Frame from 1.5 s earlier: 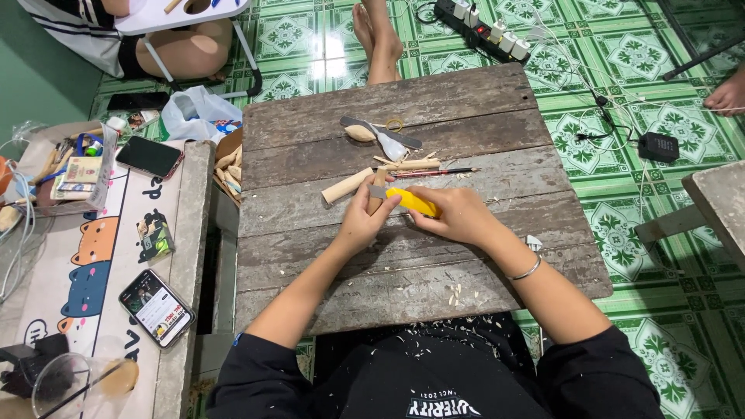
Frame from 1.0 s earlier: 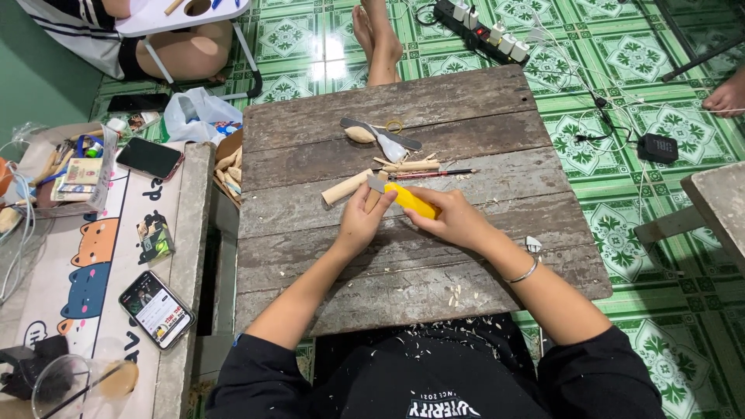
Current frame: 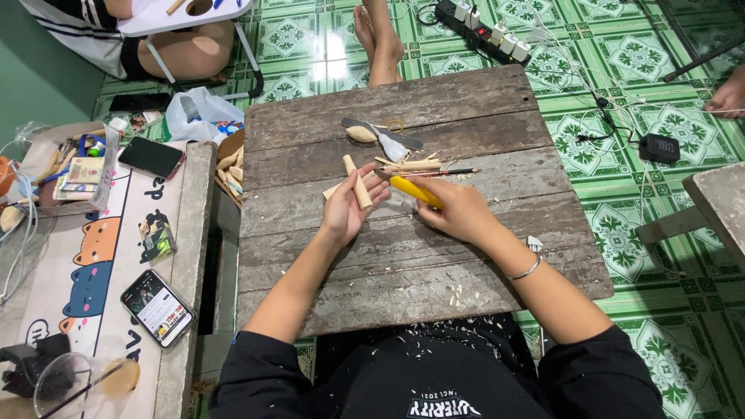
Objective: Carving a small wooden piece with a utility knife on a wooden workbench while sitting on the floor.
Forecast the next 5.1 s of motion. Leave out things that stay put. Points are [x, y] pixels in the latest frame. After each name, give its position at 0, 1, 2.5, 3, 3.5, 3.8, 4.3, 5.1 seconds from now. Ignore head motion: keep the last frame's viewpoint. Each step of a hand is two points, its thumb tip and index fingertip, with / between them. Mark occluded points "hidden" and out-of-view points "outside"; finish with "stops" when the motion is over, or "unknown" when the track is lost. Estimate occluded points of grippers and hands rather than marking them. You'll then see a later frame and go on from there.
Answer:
yellow utility knife: [411, 190] [412, 192] [418, 185] [424, 175] [417, 183] [427, 170] [416, 191] [408, 200]
small whittled wooden stick: [357, 182] [354, 179] [352, 176] [352, 177] [357, 177] [357, 178] [374, 187] [379, 191]
left hand: [353, 170]/[373, 165] [349, 169]/[369, 161] [346, 168]/[364, 151] [346, 167]/[364, 150] [350, 169]/[368, 152] [351, 169]/[369, 152] [386, 196]/[386, 184] [401, 200]/[385, 208]
right hand: [420, 204]/[410, 182] [420, 205]/[410, 185] [426, 200]/[418, 180] [430, 190]/[427, 172] [429, 198]/[422, 179] [437, 189]/[431, 170] [416, 206]/[415, 184] [409, 211]/[409, 191]

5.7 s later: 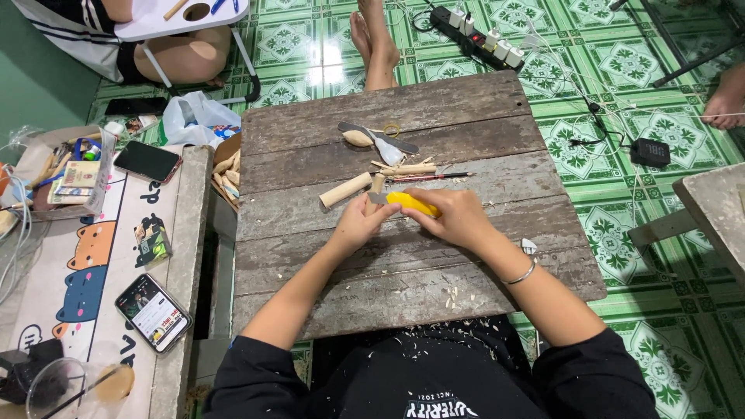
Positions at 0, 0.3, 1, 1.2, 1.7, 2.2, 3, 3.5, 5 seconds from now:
left hand: [401, 204]/[378, 214] [397, 195]/[375, 215] [405, 212]/[392, 208] stops

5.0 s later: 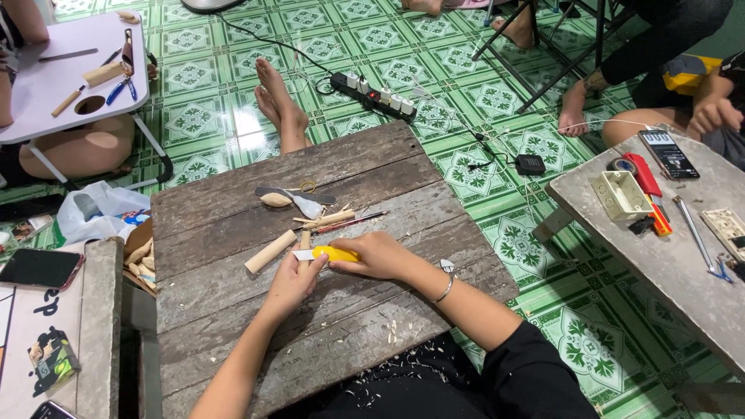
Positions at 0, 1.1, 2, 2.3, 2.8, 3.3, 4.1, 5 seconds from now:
left hand: [323, 257]/[316, 259] [327, 245]/[315, 256] [322, 253]/[312, 271] [324, 253]/[313, 270] [328, 254]/[316, 257] [328, 253]/[312, 239] [320, 249]/[313, 252] [319, 249]/[312, 262]
right hand: [335, 265]/[330, 250] [335, 263]/[328, 246] [332, 263]/[327, 246] [334, 263]/[327, 246] [333, 269]/[327, 253] [331, 265]/[321, 238] [332, 265]/[324, 245] [327, 264]/[320, 244]

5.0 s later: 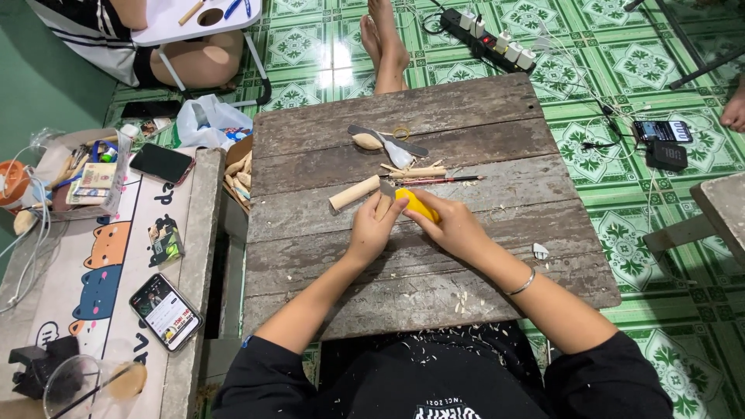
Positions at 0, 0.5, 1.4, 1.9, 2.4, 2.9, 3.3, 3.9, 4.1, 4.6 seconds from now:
yellow utility knife: [412, 203] [417, 203] [416, 201] [417, 207] [422, 195] [433, 182] [424, 192] [415, 211] stops
small whittled wooden stick: [384, 203] [384, 203] [384, 201] [389, 198] [383, 208] [378, 179] [390, 201] [387, 193] stops
left hand: [403, 199]/[393, 211] [411, 201]/[401, 190] [398, 198]/[393, 187] [410, 210]/[405, 194] [387, 198]/[397, 200] [378, 183]/[368, 184] [391, 198]/[395, 178] [401, 215]/[390, 176] [403, 214]/[392, 174] [409, 206]/[402, 191]
right hand: [411, 217]/[408, 195] [417, 215]/[414, 195] [415, 214]/[413, 193] [418, 220]/[414, 200] [422, 207]/[419, 185] [424, 194]/[425, 169] [422, 202]/[420, 183] [416, 220]/[410, 203] [413, 220]/[407, 200] [416, 216]/[412, 196]

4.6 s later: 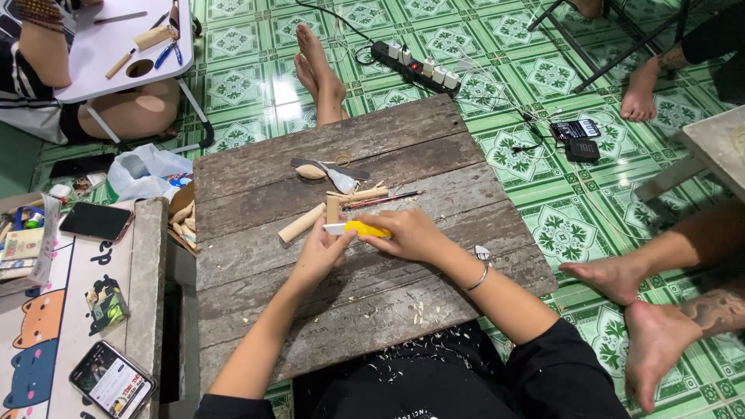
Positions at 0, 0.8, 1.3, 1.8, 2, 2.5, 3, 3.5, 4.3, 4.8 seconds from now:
left hand: [355, 230]/[347, 217] [358, 228]/[341, 236] [365, 233]/[343, 243] [361, 227]/[341, 228] [366, 246]/[356, 227] [359, 217]/[343, 233] [356, 227]/[335, 245] [360, 236]/[346, 233] [367, 233]/[351, 231] [359, 227]/[340, 232]

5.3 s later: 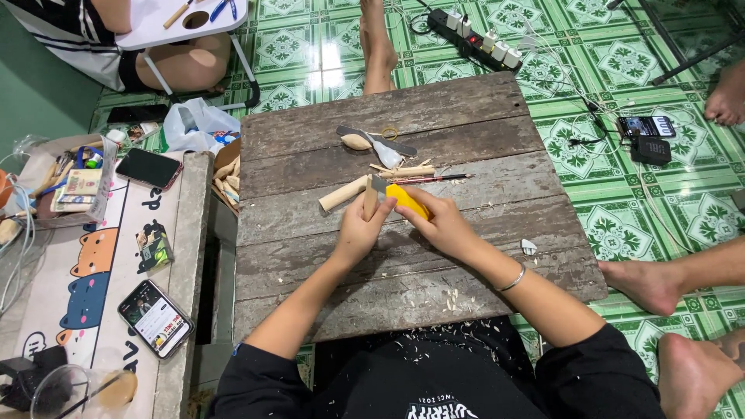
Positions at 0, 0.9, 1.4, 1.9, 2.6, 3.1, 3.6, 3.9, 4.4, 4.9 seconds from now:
yellow utility knife: [403, 199] [418, 182] [410, 193] [403, 209] [402, 200] [405, 204] stops
left hand: [397, 196]/[377, 219] [375, 191]/[390, 193] [364, 186]/[376, 177] [401, 204]/[397, 175] [394, 194]/[389, 180] [398, 203]/[392, 172] [398, 204]/[386, 170] [401, 210]/[394, 180] [400, 201]/[395, 189] [396, 205]/[388, 171]
right hand: [400, 212]/[396, 190] [415, 194]/[414, 177] [409, 206]/[406, 185] [400, 220]/[398, 201] [400, 213]/[400, 193] [405, 215]/[403, 196] [406, 219]/[404, 199] [405, 219]/[402, 201] [405, 214]/[404, 193] [404, 220]/[401, 201]

